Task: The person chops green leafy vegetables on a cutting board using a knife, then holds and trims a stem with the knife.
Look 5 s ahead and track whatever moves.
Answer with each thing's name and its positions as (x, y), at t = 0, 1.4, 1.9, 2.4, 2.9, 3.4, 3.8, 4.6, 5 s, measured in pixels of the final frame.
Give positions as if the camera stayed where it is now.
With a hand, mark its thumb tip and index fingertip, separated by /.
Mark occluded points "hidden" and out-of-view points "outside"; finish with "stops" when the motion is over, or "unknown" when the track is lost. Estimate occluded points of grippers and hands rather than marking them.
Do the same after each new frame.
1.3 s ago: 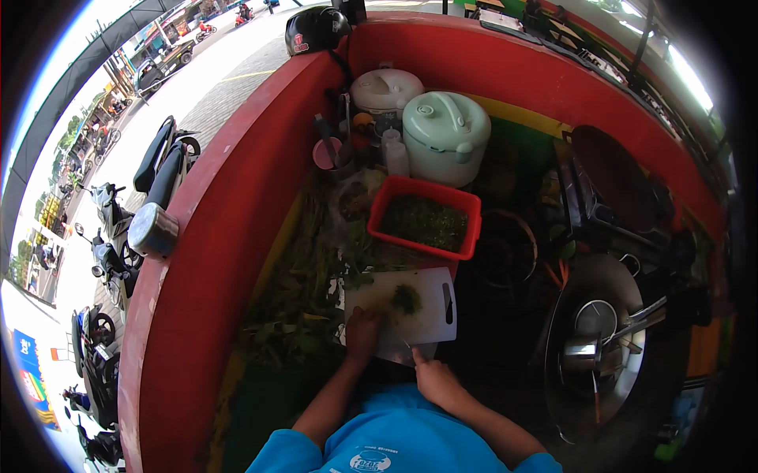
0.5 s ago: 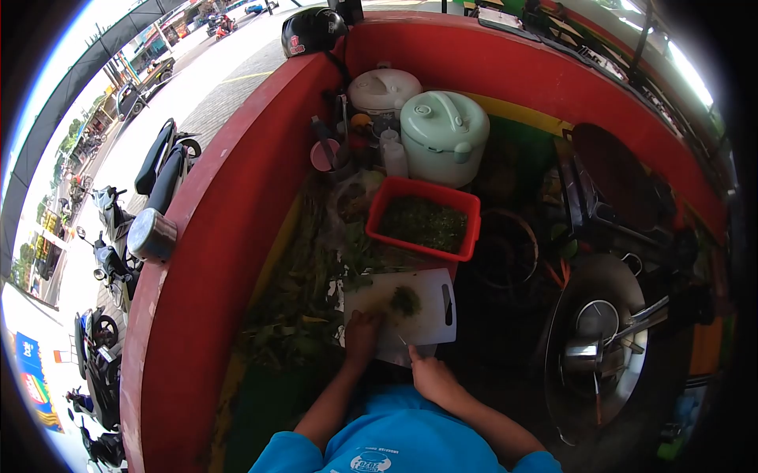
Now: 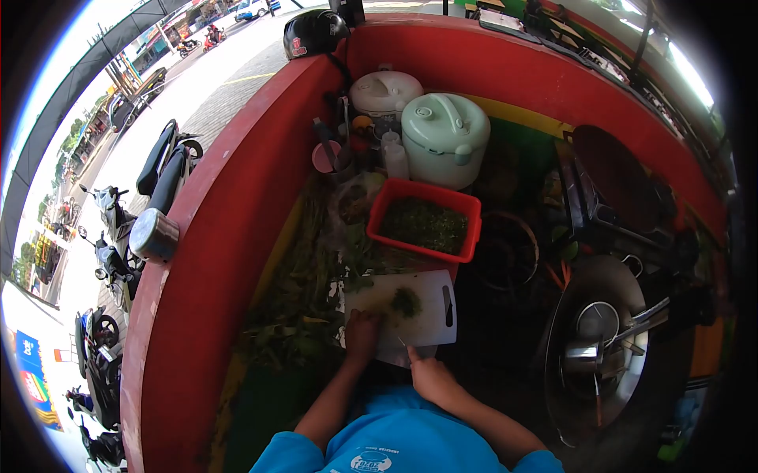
kitchen knife: (404, 343) (405, 346) (404, 347) (399, 339) (399, 342) (399, 343) (397, 340) (404, 332) (406, 326)
right hand: (415, 366)/(414, 344) (423, 372)/(415, 347) (417, 368)/(413, 346) (413, 363)/(411, 343) (415, 365)/(411, 343) (415, 367)/(410, 344) (415, 361)/(410, 340) (420, 360)/(417, 337) (416, 349)/(416, 329)

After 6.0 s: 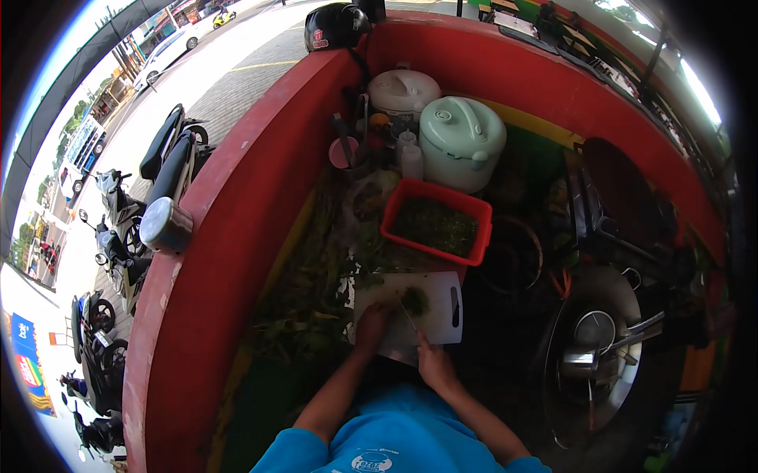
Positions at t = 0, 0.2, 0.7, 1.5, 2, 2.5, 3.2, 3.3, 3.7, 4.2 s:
kitchen knife: (412, 324) (408, 326) (405, 331) (402, 337) (401, 334) (409, 329) (413, 347) (417, 345) (421, 352) (434, 339)
left hand: (388, 314)/(390, 308) (388, 314)/(390, 307) (386, 315)/(388, 309) (384, 322)/(388, 315) (386, 318)/(385, 312) (381, 332)/(384, 321) (386, 286)/(389, 281) (402, 277)/(405, 274) (419, 263)/(424, 260) (419, 262)/(423, 257)
right hand: (419, 348)/(421, 329) (417, 352)/(418, 334) (412, 356)/(414, 338) (407, 361)/(410, 343) (407, 360)/(409, 342) (416, 357)/(419, 340) (426, 362)/(421, 347) (431, 359)/(427, 344) (437, 367)/(431, 352) (446, 357)/(442, 340)

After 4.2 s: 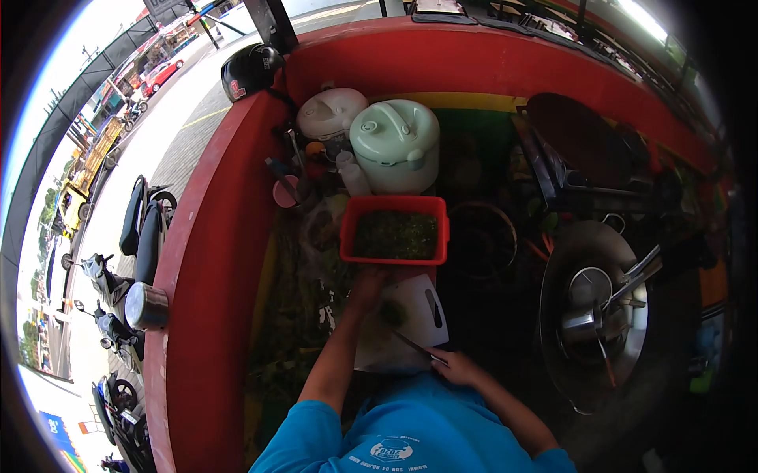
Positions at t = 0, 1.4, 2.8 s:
kitchen knife: (417, 346) (397, 330) (350, 322)
left hand: (384, 276)/(388, 269) (364, 338)/(368, 334) (359, 349)/(358, 341)
right hand: (433, 361)/(426, 345) (418, 351)/(416, 340) (389, 365)/(374, 340)

